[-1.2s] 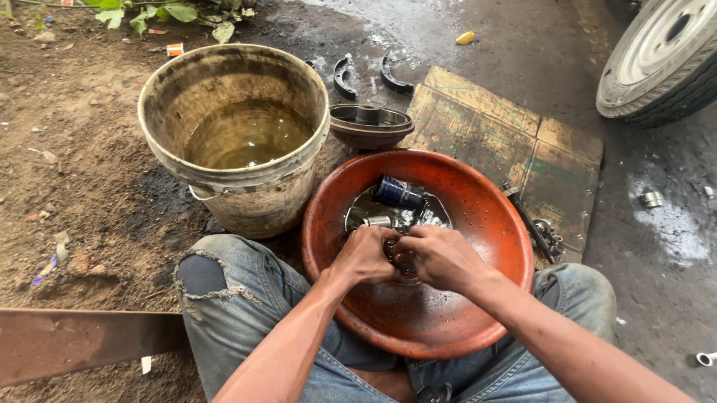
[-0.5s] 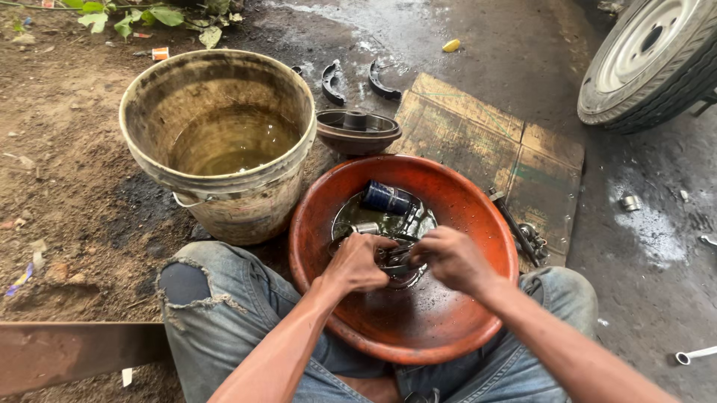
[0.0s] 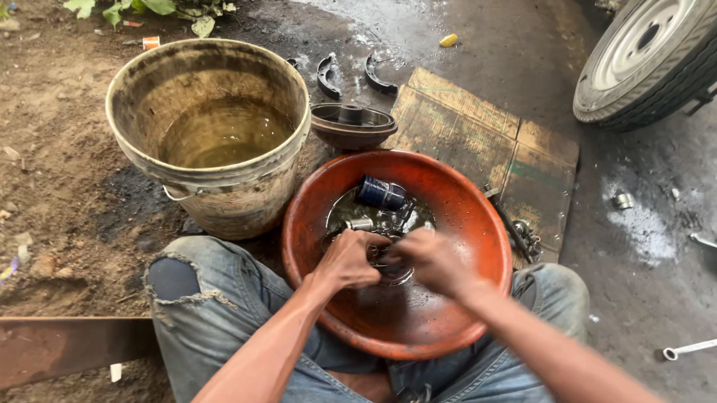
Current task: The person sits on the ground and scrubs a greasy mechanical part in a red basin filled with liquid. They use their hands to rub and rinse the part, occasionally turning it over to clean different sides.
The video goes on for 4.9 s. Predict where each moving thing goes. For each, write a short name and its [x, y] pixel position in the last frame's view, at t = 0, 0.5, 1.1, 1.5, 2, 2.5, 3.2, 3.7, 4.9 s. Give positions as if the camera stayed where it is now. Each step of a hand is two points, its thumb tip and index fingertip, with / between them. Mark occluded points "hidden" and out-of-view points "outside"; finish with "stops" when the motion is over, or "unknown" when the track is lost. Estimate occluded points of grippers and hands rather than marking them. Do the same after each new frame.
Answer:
left hand: [367, 272]/[386, 242] [375, 271]/[389, 244] [368, 282]/[388, 256] [356, 282]/[384, 254] [363, 283]/[384, 251] [348, 283]/[380, 254] [346, 296]/[384, 266] [358, 286]/[382, 261] [362, 276]/[380, 246]
right hand: [405, 256]/[391, 257] [397, 266]/[384, 263] [390, 281]/[379, 276] [426, 270]/[410, 270] [395, 283]/[377, 281] [423, 250]/[413, 253] [429, 254]/[419, 254] [410, 283]/[399, 276] [412, 282]/[392, 264]

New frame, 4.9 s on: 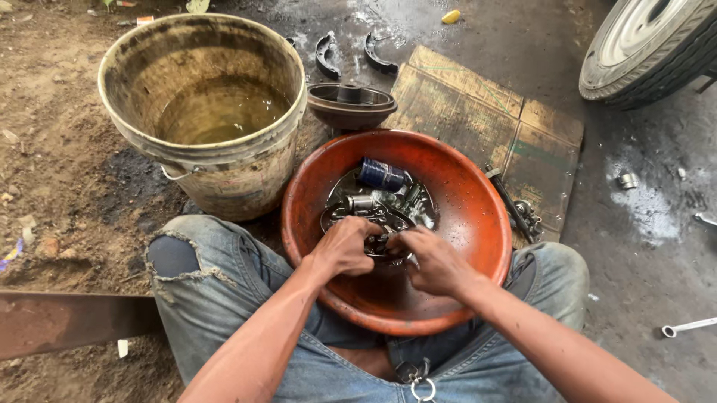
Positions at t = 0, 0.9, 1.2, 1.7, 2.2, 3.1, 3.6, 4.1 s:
left hand: [361, 254]/[379, 226] [360, 257]/[381, 232] [354, 260]/[378, 232] [340, 284]/[380, 252] [349, 273]/[381, 243] [345, 269]/[378, 245] [344, 264]/[371, 247] [333, 235]/[371, 223]
right hand: [411, 261]/[391, 243] [402, 262]/[401, 249] [420, 237]/[410, 243] [403, 238]/[395, 231] [400, 264]/[396, 255] [405, 259]/[393, 260] [413, 257]/[390, 263] [428, 235]/[418, 223]

